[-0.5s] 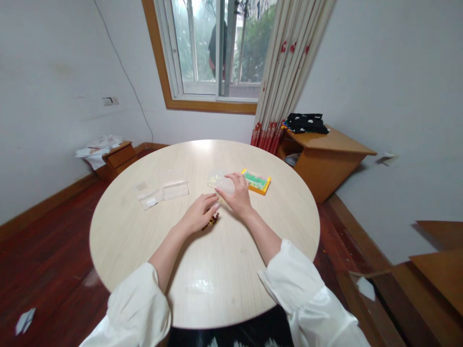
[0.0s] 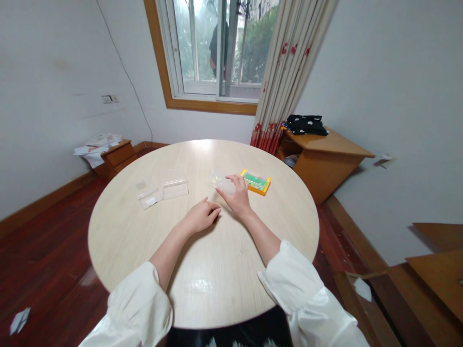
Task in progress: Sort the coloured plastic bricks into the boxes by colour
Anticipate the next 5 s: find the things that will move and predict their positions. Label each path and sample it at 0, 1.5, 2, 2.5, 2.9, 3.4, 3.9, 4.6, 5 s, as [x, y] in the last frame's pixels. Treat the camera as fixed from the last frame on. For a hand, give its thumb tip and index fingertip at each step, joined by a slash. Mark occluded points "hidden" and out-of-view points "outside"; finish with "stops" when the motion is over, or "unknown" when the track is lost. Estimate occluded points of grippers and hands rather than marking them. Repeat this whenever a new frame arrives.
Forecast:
clear plastic box with hinged lid: [223, 183] [204, 194] [208, 192] [220, 198] [200, 193] [185, 188] [183, 191] [209, 189] [202, 189]
cream plastic bricks: [218, 179] [208, 198] [207, 195] [210, 199] [213, 202] [205, 210] stops
left hand: [221, 211]/[221, 220] [192, 182]/[206, 181] [200, 182]/[205, 177] [219, 195]/[216, 180] [190, 181]/[195, 173] [171, 179]/[184, 176] [169, 182]/[184, 179] [174, 189]/[180, 187] [198, 199]/[199, 191]
right hand: [217, 188]/[224, 178] [213, 182]/[211, 180] [224, 183]/[214, 185] unknown

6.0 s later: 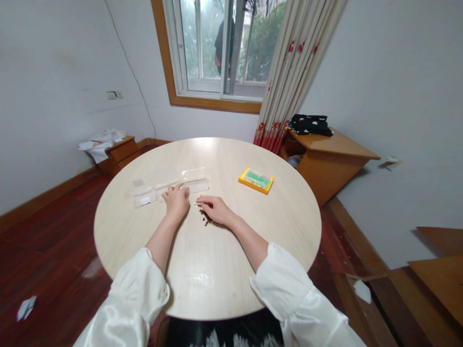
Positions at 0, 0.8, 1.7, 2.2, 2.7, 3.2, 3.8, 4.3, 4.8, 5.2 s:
clear plastic box with hinged lid: [256, 178] [256, 178] [253, 178] [199, 191] [199, 191] [202, 195] [201, 189] [216, 195] [205, 188] [196, 188]
green plastic bricks: [256, 178] [256, 178] [253, 178] [198, 191] [198, 191] [204, 198] [202, 191] [214, 196] [213, 198] [213, 202]
left hand: [188, 193]/[193, 191] [188, 194]/[193, 189] [209, 195]/[213, 194] [186, 182]/[203, 181] [188, 183]/[200, 179] [191, 180]/[204, 180] [186, 177]/[197, 172] [222, 193]/[220, 181] [207, 185]/[206, 176] [193, 181]/[194, 171]
right hand: [202, 205]/[193, 205] [202, 201]/[193, 201] [248, 179]/[254, 175] [195, 201]/[199, 188] [196, 201]/[197, 190] [207, 185]/[206, 182] [225, 181]/[213, 182] [219, 184]/[210, 185] stops

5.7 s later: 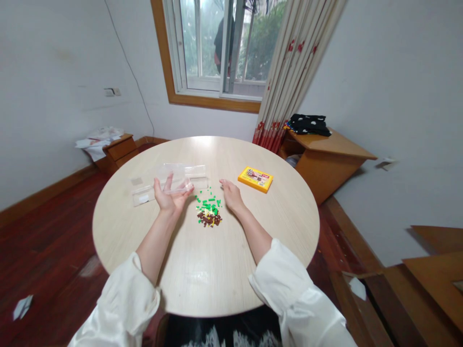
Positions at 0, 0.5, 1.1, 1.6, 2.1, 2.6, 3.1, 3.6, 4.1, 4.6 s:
clear plastic box with hinged lid: [174, 180] [178, 183] [188, 185] [195, 189] [192, 188] [186, 191] [192, 190] [227, 181] [217, 180] [218, 177]
left hand: [155, 177]/[173, 172] [164, 175]/[174, 171] [175, 176]/[183, 173] [182, 177]/[191, 178] [177, 177]/[189, 178] [175, 176]/[191, 182] [179, 179]/[196, 180] [199, 190]/[200, 185] [202, 195]/[196, 186] [199, 194]/[195, 185]
right hand: [222, 178]/[215, 182] [207, 191]/[202, 197] [203, 191]/[201, 199] [200, 194]/[198, 201] [199, 197]/[196, 205] [210, 191]/[203, 199] [201, 200]/[198, 193] [236, 182]/[235, 185] [233, 186]/[230, 183] [247, 185]/[255, 177]

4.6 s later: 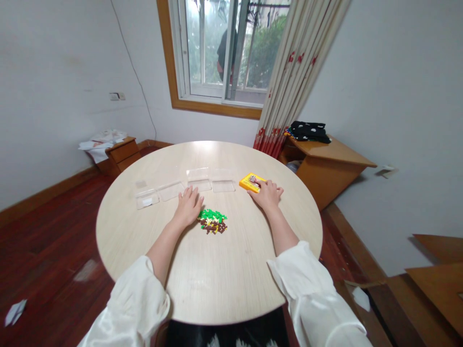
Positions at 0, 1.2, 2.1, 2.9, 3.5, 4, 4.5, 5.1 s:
yellow plastic box with hinged lid: [254, 184] [204, 188] [216, 184] [238, 191] [218, 186] [201, 181] [212, 185] [271, 183]
blue plastic bricks: hidden hidden [218, 195] [215, 201] [213, 207] stops
left hand: [202, 198]/[198, 189] [186, 183]/[211, 183] [199, 184]/[215, 183] [231, 201]/[233, 183] [202, 189]/[215, 188] [178, 180]/[199, 175] [190, 183]/[208, 180] [201, 193]/[202, 195]
right hand: [250, 190]/[258, 182] [202, 205]/[213, 183] [242, 179]/[231, 183] [223, 189]/[220, 186] [229, 187]/[217, 187] [226, 183]/[222, 182] [203, 201]/[203, 192] [263, 188]/[263, 191]

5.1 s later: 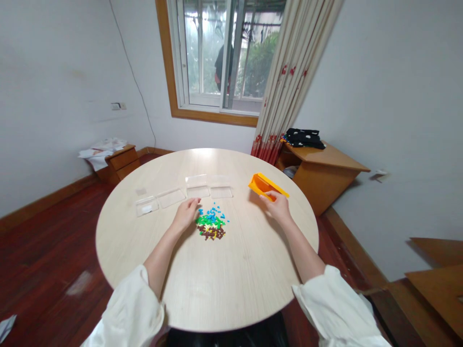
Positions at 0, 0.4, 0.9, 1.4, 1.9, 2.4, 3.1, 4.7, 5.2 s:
yellow plastic box with hinged lid: [267, 189] [256, 192] [251, 190] stops
brown and yellow plastic bricks: [212, 233] [212, 233] [212, 233] [212, 233] [212, 233] [212, 233] [215, 229] [213, 222] [215, 228]
left hand: [199, 200]/[201, 202] [205, 204]/[207, 202] [206, 204]/[208, 201] [204, 201]/[203, 195] [205, 203]/[205, 196] [204, 204]/[203, 195] [210, 210]/[209, 201] [211, 200]/[210, 194] unknown
right hand: [260, 194]/[260, 197] [252, 205]/[255, 206] [250, 203]/[252, 203] [228, 197]/[224, 189] [225, 190]/[219, 177] [225, 189]/[220, 177] [205, 229]/[201, 213] [214, 209]/[214, 202] [216, 197]/[208, 196]

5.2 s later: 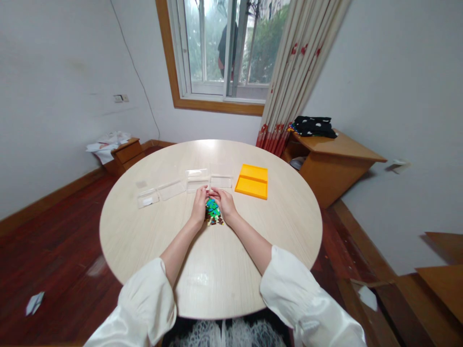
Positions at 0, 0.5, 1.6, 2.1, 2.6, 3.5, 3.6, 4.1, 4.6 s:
brown and yellow plastic bricks: [215, 220] [207, 218] [210, 209] [216, 213] stops
right hand: [216, 189]/[208, 188] [195, 228]/[199, 199] [209, 201]/[206, 201] [219, 194]/[213, 192] [216, 194]/[211, 189] [224, 219]/[234, 194] [221, 224]/[233, 198] [219, 229]/[230, 204] [225, 210]/[220, 204]

